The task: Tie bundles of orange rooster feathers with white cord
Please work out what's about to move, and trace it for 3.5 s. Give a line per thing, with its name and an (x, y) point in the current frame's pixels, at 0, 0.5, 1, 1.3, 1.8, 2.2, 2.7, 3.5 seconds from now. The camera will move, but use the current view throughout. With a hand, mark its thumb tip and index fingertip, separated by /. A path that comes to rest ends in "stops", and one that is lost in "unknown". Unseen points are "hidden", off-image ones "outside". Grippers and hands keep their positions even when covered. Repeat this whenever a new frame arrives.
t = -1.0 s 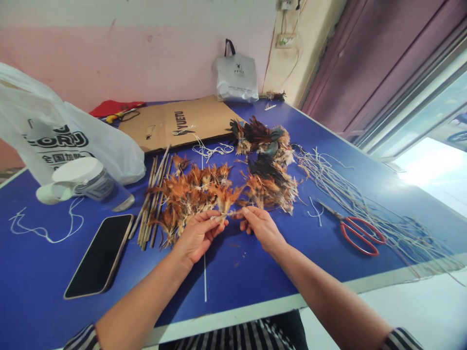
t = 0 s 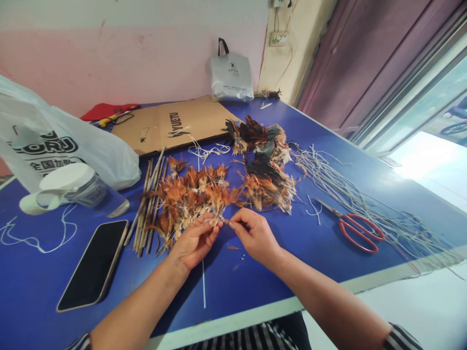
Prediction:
small orange feather bundle: (219, 207) (227, 213) (228, 218) (230, 224) (233, 224) (236, 228) (238, 231) (232, 223)
left hand: (216, 224)/(212, 218) (225, 228)/(222, 225) (225, 232)/(225, 229) (225, 234)/(228, 237) (230, 235)/(231, 237) (234, 240)/(235, 244) (235, 240)/(236, 246) (236, 239)/(239, 243)
right hand: (233, 224)/(231, 229) (234, 234)/(230, 238) (234, 225)/(231, 228) (233, 226)/(231, 229) (232, 226)/(236, 228) (234, 230)/(236, 234) (236, 227)/(241, 229) (242, 212)/(243, 214)

